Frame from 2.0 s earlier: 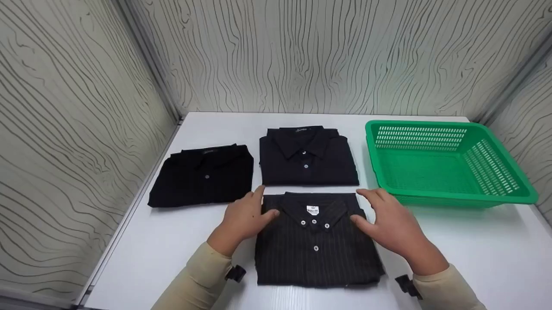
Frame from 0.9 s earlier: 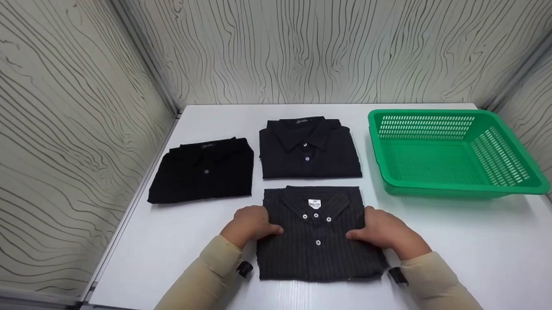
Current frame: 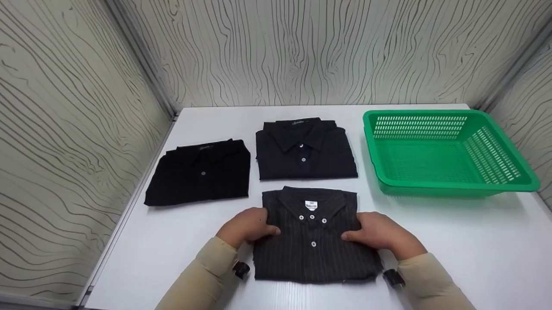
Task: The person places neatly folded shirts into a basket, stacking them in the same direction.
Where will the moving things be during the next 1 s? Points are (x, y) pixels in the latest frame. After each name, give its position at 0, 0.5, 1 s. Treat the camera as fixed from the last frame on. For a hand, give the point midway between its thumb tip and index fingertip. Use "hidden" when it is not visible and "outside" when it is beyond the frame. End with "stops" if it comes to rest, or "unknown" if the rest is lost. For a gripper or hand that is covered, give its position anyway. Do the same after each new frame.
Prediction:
dark gray pinstriped folded shirt: (314, 236) (317, 231) (323, 221)
left hand: (279, 239) (276, 228) (278, 220)
right hand: (353, 241) (359, 225) (372, 216)

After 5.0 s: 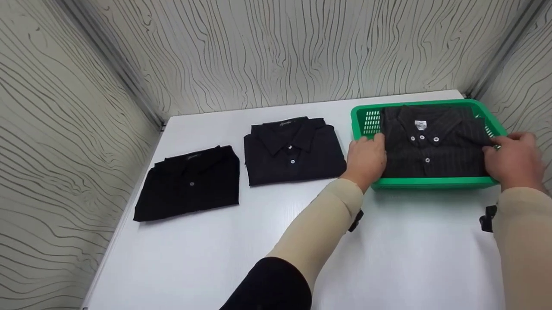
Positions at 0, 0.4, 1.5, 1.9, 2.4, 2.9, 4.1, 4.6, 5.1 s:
dark gray pinstriped folded shirt: (430, 151) (424, 155) stops
navy blue folded shirt: (293, 153) (293, 153) (293, 153) (293, 153) (293, 153) (292, 153) (295, 164) (295, 178) (297, 184)
left hand: (390, 155) (389, 154) (373, 157) (334, 151) (284, 147) (264, 151) (255, 161) (263, 172) (266, 175)
right hand: (499, 150) (498, 155) (483, 140) (426, 131) (364, 130) (336, 147) (347, 159) (340, 170) (339, 174)

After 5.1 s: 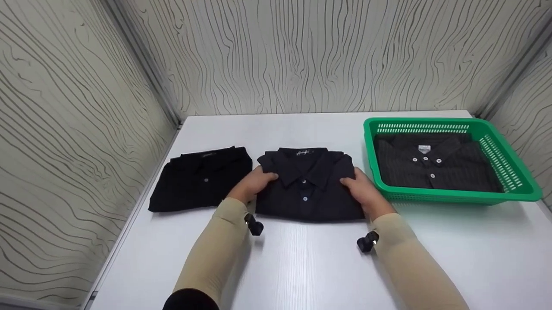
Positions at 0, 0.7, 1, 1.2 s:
navy blue folded shirt: (307, 188) (307, 191) (316, 188) (332, 183)
left hand: (278, 178) (274, 175) (281, 179) (291, 179)
right hand: (349, 181) (354, 181) (368, 178) (384, 172)

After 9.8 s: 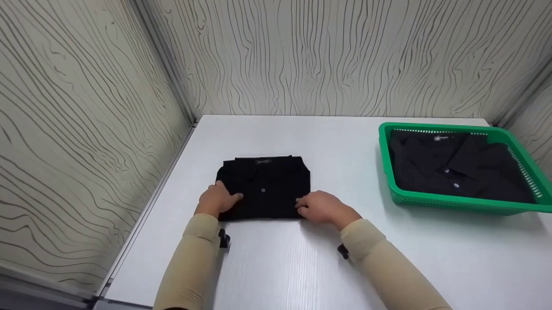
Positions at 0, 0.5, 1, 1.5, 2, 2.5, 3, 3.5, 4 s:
black folded shirt: (263, 189) (274, 191) (279, 196) (290, 190) (307, 184) (330, 177) (353, 176) (384, 172) (415, 166)
left hand: (236, 197) (242, 197) (251, 193) (263, 180) (274, 172) (293, 166) (313, 165) (343, 162) (372, 157)
right hand: (304, 216) (330, 195) (314, 194) (332, 182) (352, 175) (380, 165) (407, 164) (440, 162) (472, 156)

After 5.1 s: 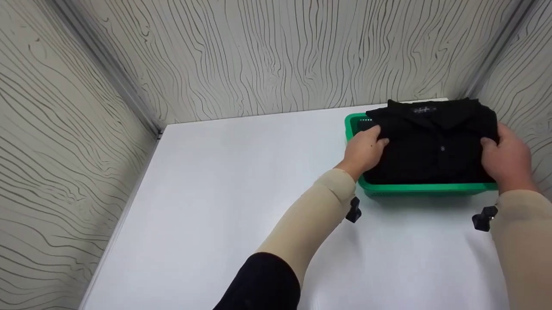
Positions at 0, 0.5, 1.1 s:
black folded shirt: (436, 147) (425, 154) (422, 155)
left hand: (391, 145) (380, 154) (375, 163)
right hand: (494, 136) (488, 143) (483, 150)

